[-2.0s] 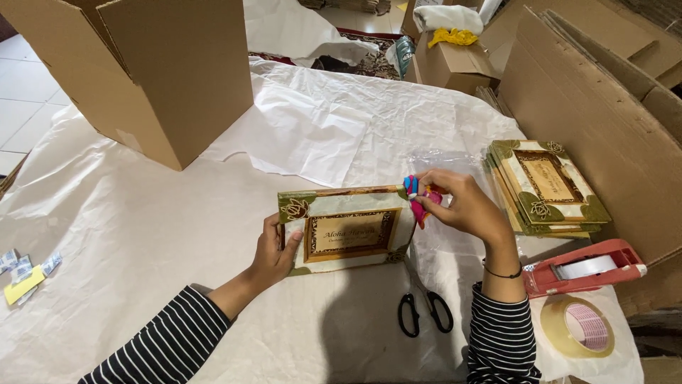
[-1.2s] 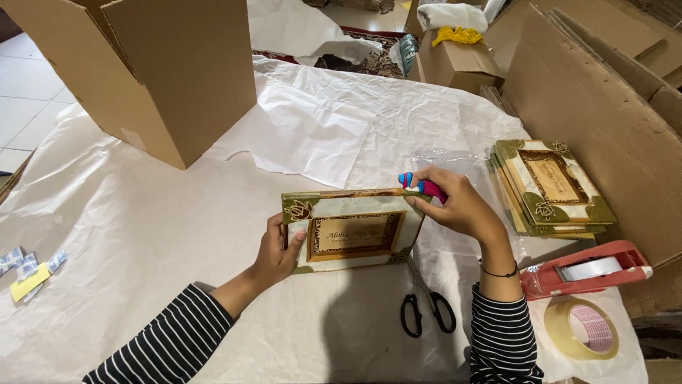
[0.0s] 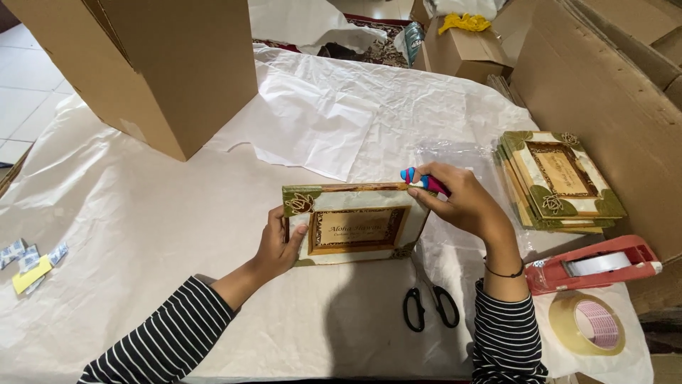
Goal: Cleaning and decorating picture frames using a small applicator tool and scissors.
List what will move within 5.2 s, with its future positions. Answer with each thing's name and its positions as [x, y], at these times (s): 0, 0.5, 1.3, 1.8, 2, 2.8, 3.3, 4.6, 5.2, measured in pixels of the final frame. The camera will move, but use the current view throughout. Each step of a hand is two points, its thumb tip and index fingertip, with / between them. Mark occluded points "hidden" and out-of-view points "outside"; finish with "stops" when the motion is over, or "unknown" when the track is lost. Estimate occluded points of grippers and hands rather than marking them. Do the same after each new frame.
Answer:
small pink and blue cloth: [423, 181] [422, 182] [413, 186] [415, 185] [419, 182] [443, 177] [422, 181] hidden [447, 175]
right hand: [412, 195]/[413, 182] [410, 194]/[410, 182] [412, 195]/[400, 186] [411, 188]/[396, 176] [417, 185]/[402, 176] [438, 179]/[425, 166] [414, 184]/[404, 171] [397, 178]/[418, 197] [425, 163]/[444, 182]

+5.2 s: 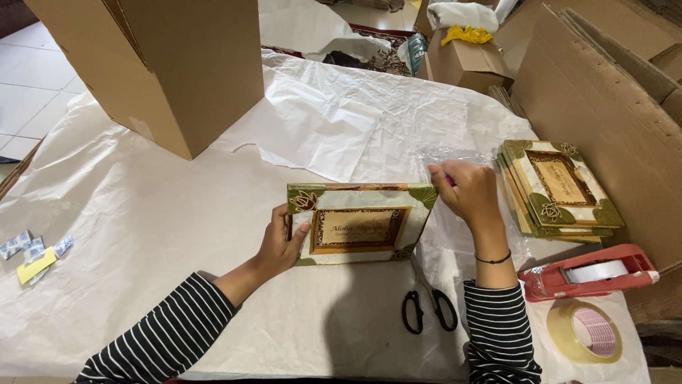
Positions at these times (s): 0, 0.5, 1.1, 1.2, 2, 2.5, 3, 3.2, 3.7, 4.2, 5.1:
small pink and blue cloth: [449, 179] [390, 177] [347, 192] [342, 201] [321, 243] [362, 191] [373, 183] [387, 185] [434, 178] [425, 187] [425, 187]
right hand: [428, 167]/[446, 187] [387, 189]/[385, 178] [342, 214]/[331, 208] [341, 223]/[333, 219] [328, 258]/[329, 257] [375, 201]/[371, 203] [372, 190]/[372, 176] [380, 187]/[386, 181] [429, 164]/[433, 164] [408, 178]/[418, 192] [407, 176]/[421, 193]

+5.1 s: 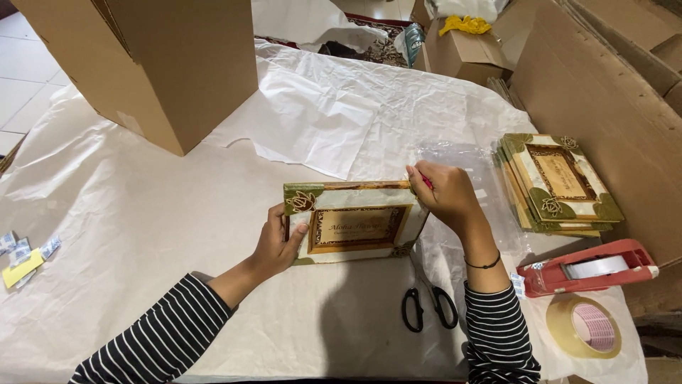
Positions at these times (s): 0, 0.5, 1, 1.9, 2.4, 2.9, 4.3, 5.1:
small pink and blue cloth: [427, 182] [428, 182] [428, 183] [380, 207] [329, 201] [305, 223] [427, 185] [512, 203]
left hand: [305, 225]/[299, 207] [305, 225]/[299, 208] [305, 225]/[299, 207] [314, 230]/[305, 211] [315, 236]/[306, 219] [310, 230]/[302, 212] [304, 222]/[300, 201] [302, 223]/[296, 204]
right hand: [409, 172]/[423, 189] [409, 173]/[423, 189] [409, 172]/[423, 189] [360, 211]/[374, 195] [341, 230]/[323, 213] [319, 239]/[312, 231] [405, 196]/[416, 190] [478, 185]/[488, 198]

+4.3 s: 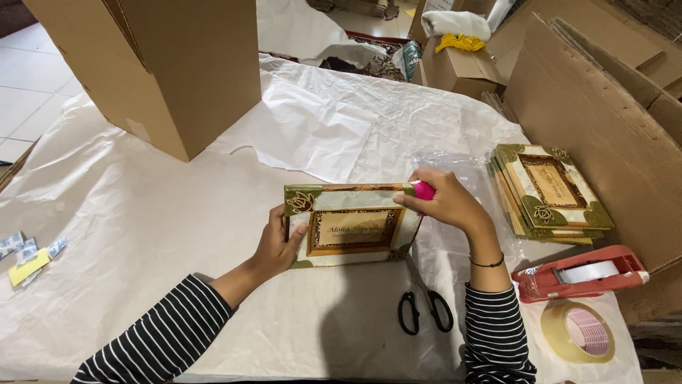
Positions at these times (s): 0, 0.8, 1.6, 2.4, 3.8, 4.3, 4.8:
green and white picture frame: [353, 226] [353, 225] [351, 225] [347, 225] [346, 218] [332, 208] [330, 205]
small pink and blue cloth: [422, 190] [502, 205] [430, 305] [484, 210] [358, 180] [303, 230] [320, 201]
black-handled scissors: [420, 291] [420, 291] [429, 296] [477, 212] [461, 208] stops
left hand: [305, 224]/[301, 205] [303, 226]/[297, 208] [301, 225]/[291, 208] [304, 223]/[292, 206] [295, 212]/[293, 194] [279, 194]/[279, 184] [292, 197]/[280, 184]
right hand: [401, 200]/[412, 195] [470, 189]/[479, 201] [421, 300]/[432, 304] [467, 203]/[485, 215] [356, 188]/[354, 178] [302, 231]/[304, 228] [319, 198]/[317, 193]

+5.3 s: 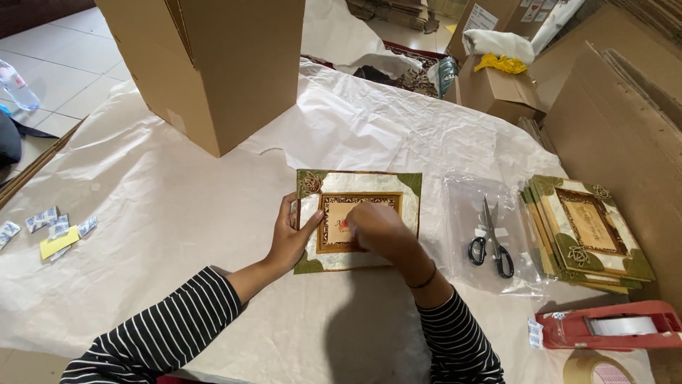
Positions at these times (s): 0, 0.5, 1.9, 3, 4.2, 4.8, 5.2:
green and white picture frame: [358, 221] [357, 222] [359, 221] [361, 222] [355, 221] [353, 219] [344, 207]
small pink and blue cloth: [346, 226] [362, 240] [330, 250] [375, 186] [337, 273] [398, 237] [404, 217]
left hand: [321, 209]/[309, 191] [320, 208]/[308, 192] [319, 209]/[308, 193] [303, 204]/[310, 192] [325, 215]/[306, 192] [324, 217]/[302, 192] [317, 212]/[301, 198]
right hand: [357, 232]/[358, 233] [365, 235]/[360, 240] [325, 246]/[325, 243] [378, 193]/[372, 178] [336, 274]/[336, 263] [393, 239]/[396, 234] [401, 224]/[410, 218]

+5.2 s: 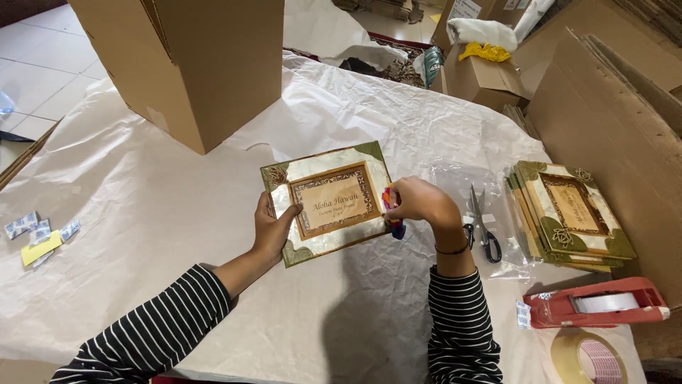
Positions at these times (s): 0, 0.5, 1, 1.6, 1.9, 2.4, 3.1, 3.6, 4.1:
green and white picture frame: [331, 202] [333, 199] [331, 201] [331, 201] [334, 203] [349, 218] [354, 212] [340, 178] [322, 173]
small pink and blue cloth: [392, 209] [390, 183] [387, 175] [389, 173] [415, 161] hidden hidden [349, 193] [369, 173]
left hand: [304, 208]/[288, 194] [304, 206]/[289, 191] [303, 208]/[287, 187] [301, 210]/[281, 184] [304, 212]/[283, 183] [315, 223]/[303, 199] [317, 230]/[304, 214] [277, 178]/[282, 172] [288, 195]/[283, 171]
right hand: [389, 217]/[398, 210] [384, 188]/[388, 181] [380, 167]/[386, 158] [384, 148]/[382, 158] [413, 139]/[411, 146] [376, 213]/[381, 212] [335, 211]/[370, 194] [342, 211]/[348, 207] [362, 185]/[369, 179]

